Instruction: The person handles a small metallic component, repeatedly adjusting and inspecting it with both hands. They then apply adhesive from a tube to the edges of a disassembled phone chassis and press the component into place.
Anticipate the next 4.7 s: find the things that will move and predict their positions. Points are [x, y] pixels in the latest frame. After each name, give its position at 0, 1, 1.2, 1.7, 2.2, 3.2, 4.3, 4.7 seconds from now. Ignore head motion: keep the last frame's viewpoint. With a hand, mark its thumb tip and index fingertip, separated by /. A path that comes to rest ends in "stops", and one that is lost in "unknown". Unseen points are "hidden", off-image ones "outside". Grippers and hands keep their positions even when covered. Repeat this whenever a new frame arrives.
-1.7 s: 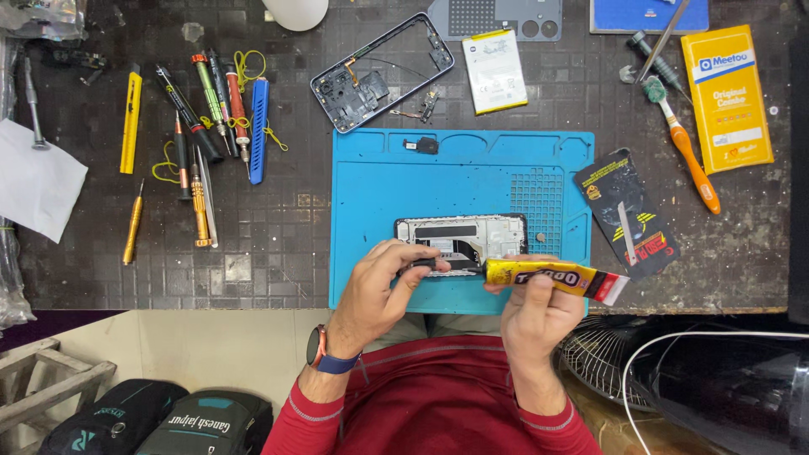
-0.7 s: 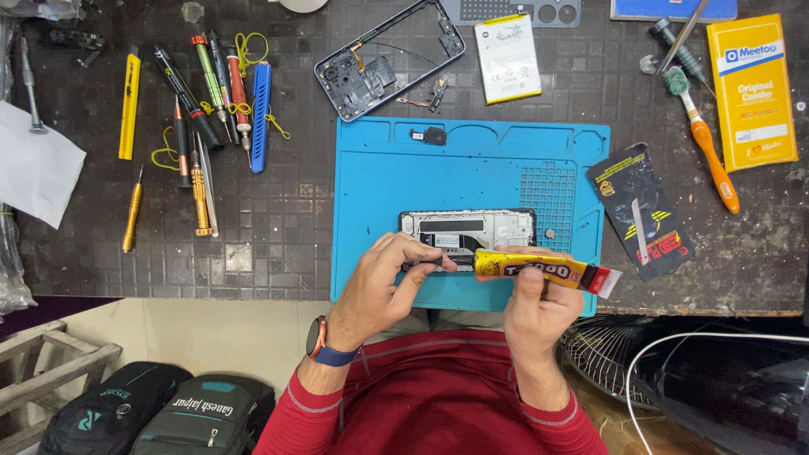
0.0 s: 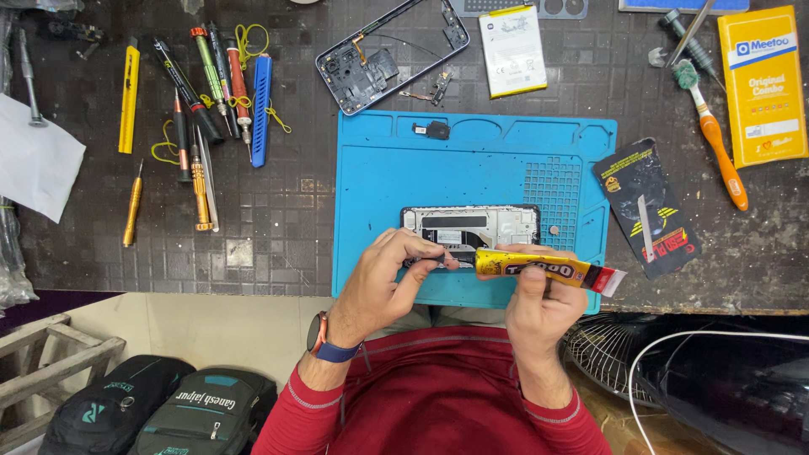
yellow and silver adhesive tube: [546, 265] [546, 268] [526, 271] [507, 290] [382, 217] [278, 191] stops
small round metallic component: [554, 230] [554, 230] [554, 230] [554, 230] [554, 230] [552, 265] [405, 267] [404, 264]
small black tube cap: [426, 262] [429, 263] [439, 264] hidden hidden [219, 230] stops
left hand: [432, 261]/[434, 253] [435, 265]/[437, 259] [440, 273]/[438, 260] [450, 295]/[455, 250] [366, 245]/[343, 222] [288, 232]/[211, 224] [339, 239]/[305, 214] [340, 238]/[309, 213]
right hand: [533, 269]/[522, 250] [532, 274]/[523, 253] [512, 274]/[511, 257] [480, 291]/[489, 274] [574, 261]/[593, 247] [555, 261]/[564, 258] [415, 277]/[412, 267] [411, 273]/[408, 262]

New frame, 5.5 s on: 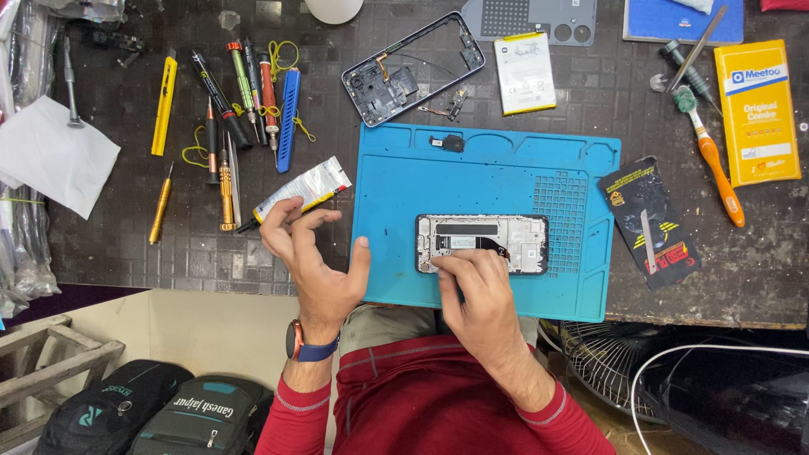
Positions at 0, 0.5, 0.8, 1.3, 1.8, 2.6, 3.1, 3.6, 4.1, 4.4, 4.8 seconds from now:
phone chassis with silver inner plate: [482, 244] [482, 244] [482, 244] [479, 241] [484, 238] [483, 239] [483, 239] [486, 240] [491, 243] [497, 237] [499, 242]
left hand: [361, 239]/[333, 216] [394, 266]/[392, 258] [411, 276]/[410, 265] [420, 266]/[411, 264] [428, 270]/[420, 268] [431, 270]/[418, 277] [436, 279]/[425, 267] [441, 271]/[413, 242] [442, 261]/[424, 226] [453, 248]/[412, 203] [449, 227]/[463, 208]
right hand: [441, 272]/[438, 259] [443, 290]/[427, 267] [461, 287]/[429, 264] [467, 290]/[452, 273] [539, 274]/[536, 274] [541, 270]/[559, 252] [541, 271]/[559, 253] [530, 279]/[558, 255] [503, 281]/[519, 213] [498, 276]/[540, 221] [482, 284]/[547, 240]

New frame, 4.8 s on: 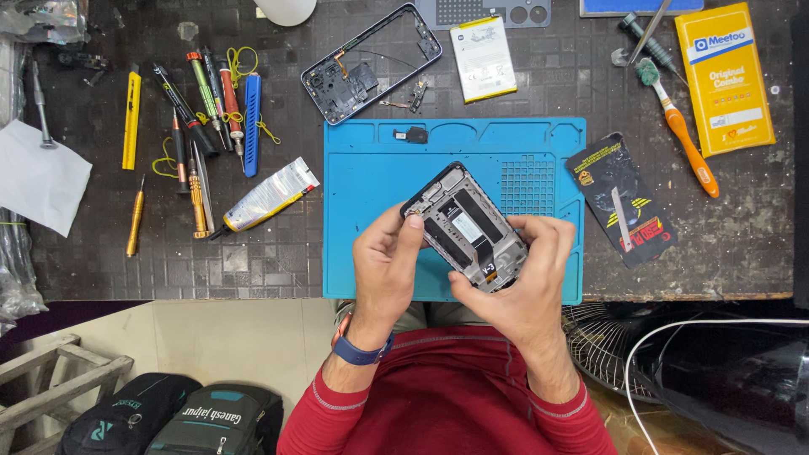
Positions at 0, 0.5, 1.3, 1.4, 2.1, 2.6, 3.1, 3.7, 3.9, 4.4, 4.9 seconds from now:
phone chassis with silver inner plate: [465, 229] [470, 252] [475, 265] [472, 267] [470, 247] stops
long steel tweezers: [650, 29] [650, 29] [650, 29] [650, 29] [650, 29] outside outside [708, 11] [655, 43] [602, 162] [548, 204]
left hand: [415, 218]/[430, 198] [417, 237]/[434, 224] [418, 245]/[435, 224] [416, 245]/[434, 227] [449, 198]/[462, 176] [453, 200]/[470, 188] [447, 192]/[468, 188] [454, 203]/[470, 189] stops
right hand: [456, 272]/[514, 223] [456, 290]/[526, 245] [458, 306]/[532, 262] [455, 305]/[530, 262] [636, 80]/[663, 70] [642, 23]/[659, 22] outside/[668, 8] [706, 42]/[718, 52] [646, 104]/[653, 113] [553, 183]/[558, 173] [485, 206]/[501, 200]

